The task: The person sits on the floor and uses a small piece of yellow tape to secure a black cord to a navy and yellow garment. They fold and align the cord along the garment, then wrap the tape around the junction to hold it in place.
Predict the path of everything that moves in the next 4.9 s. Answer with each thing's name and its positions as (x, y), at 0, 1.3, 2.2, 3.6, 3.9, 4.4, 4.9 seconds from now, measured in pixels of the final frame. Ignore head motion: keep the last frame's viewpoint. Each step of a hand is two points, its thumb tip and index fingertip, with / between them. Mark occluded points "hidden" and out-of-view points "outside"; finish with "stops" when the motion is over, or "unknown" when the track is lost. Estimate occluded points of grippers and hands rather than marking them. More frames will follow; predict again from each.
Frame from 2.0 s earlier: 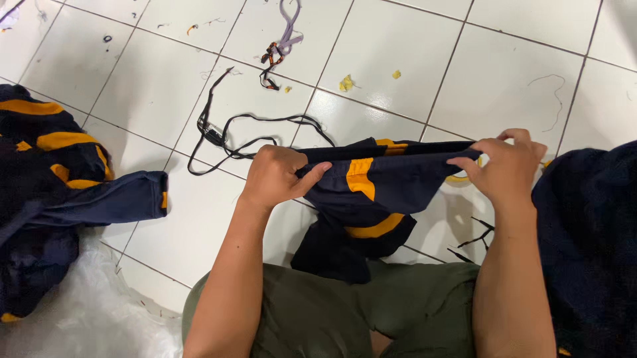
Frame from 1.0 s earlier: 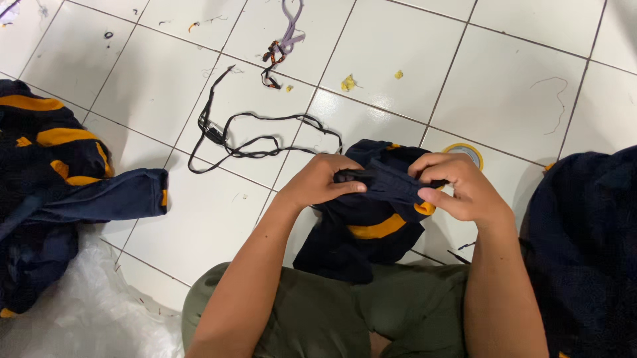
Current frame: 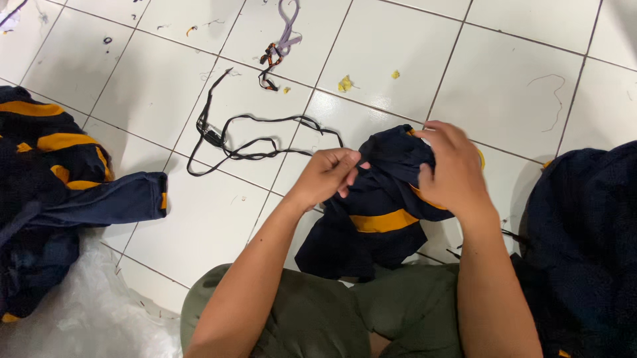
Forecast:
thin metal threading needle with yellow tape: hidden (371, 187) (379, 162) (385, 187) (373, 165) stops
left hand: (355, 153)/(363, 170) (371, 167)/(372, 160) (371, 162)/(366, 152) (364, 154)/(364, 143) (364, 153)/(363, 154) (364, 151)/(367, 154) (382, 168)/(377, 161)
right hand: (425, 165)/(417, 135) (369, 172)/(374, 158) (374, 159)/(377, 154) (375, 166)/(376, 189) (365, 166)/(373, 164) (385, 153)/(379, 165) (394, 153)/(387, 164)

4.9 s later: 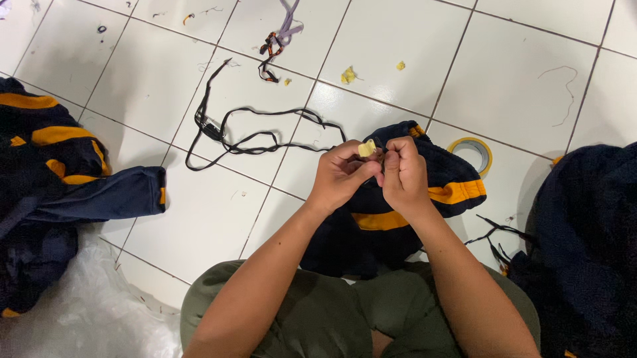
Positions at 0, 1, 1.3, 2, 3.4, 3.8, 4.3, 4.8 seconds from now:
navy pants with yellow stripes: (376, 211) (376, 211) (376, 211) (389, 205) (378, 208) (391, 203) (389, 200) (387, 199)
thin metal threading needle with yellow tape: (376, 157) (315, 168) (346, 163) (492, 111) (471, 153) stops
black drawstring: (374, 164) (382, 165) (371, 161) (393, 172) (383, 162) (376, 155) (377, 153) (368, 150)
left hand: (386, 164)/(380, 156) (318, 151)/(314, 149) (346, 143)/(345, 140) (381, 170)/(385, 179) (377, 163)/(376, 175) (359, 151)/(350, 178) (351, 161)/(355, 164) (344, 160)/(348, 151)
right hand: (399, 147)/(391, 159) (396, 150)/(387, 149) (370, 161)/(372, 154) (480, 119)/(477, 117) (392, 157)/(388, 154) (447, 132)/(442, 128) (459, 129)/(453, 127) (454, 130)/(455, 129)

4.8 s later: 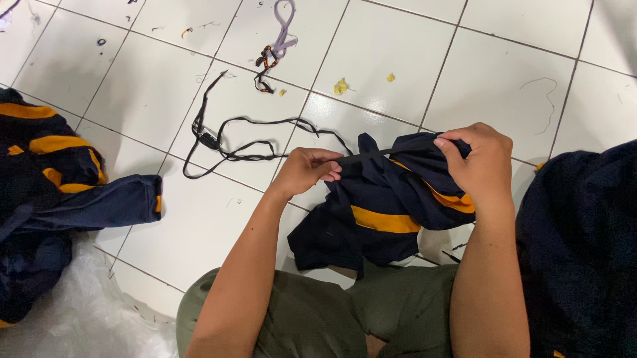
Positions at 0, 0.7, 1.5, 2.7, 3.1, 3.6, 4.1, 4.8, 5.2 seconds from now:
navy pants with yellow stripes: (378, 204) (381, 201) (381, 202) (380, 209) (377, 210) (358, 203) (368, 182) (355, 198) (406, 173)
black drawstring: (360, 157) (344, 141) (340, 135) hidden hidden hidden hidden hidden hidden
left hand: (336, 167)/(341, 158) (305, 142)/(315, 152) (294, 138)/(299, 139) (387, 183)/(390, 165) (371, 165)/(379, 158) (324, 147)/(327, 146) (285, 141)/(285, 139) (353, 160)/(355, 147) (376, 248)/(382, 166)
right hand: (440, 137)/(442, 136) (436, 157)/(437, 138) (448, 151)/(447, 137) (399, 185)/(394, 167) (393, 197)/(392, 161) (391, 202)/(408, 196) (464, 132)/(471, 166) (367, 162)/(371, 153) (458, 93)/(449, 78)

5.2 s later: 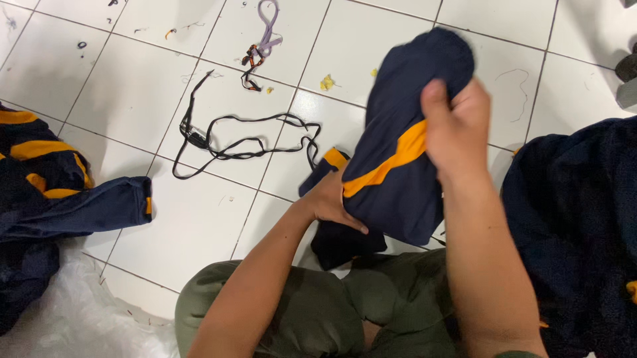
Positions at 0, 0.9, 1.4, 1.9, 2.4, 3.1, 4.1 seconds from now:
navy pants with yellow stripes: (393, 159) (337, 155) (415, 107) (370, 136) (295, 131) (538, 148) outside
left hand: (367, 235)/(370, 156) (338, 199)/(328, 133) (311, 195)/(309, 167) (288, 112)/(285, 106) (307, 138)/(292, 118) (483, 221)/(452, 124) outside
right hand: (439, 80)/(430, 66) (352, 146)/(391, 87) (508, 62)/(523, 35) (482, 83)/(468, 67) (307, 196)/(348, 133) (563, 186)/outside (586, 245)/outside

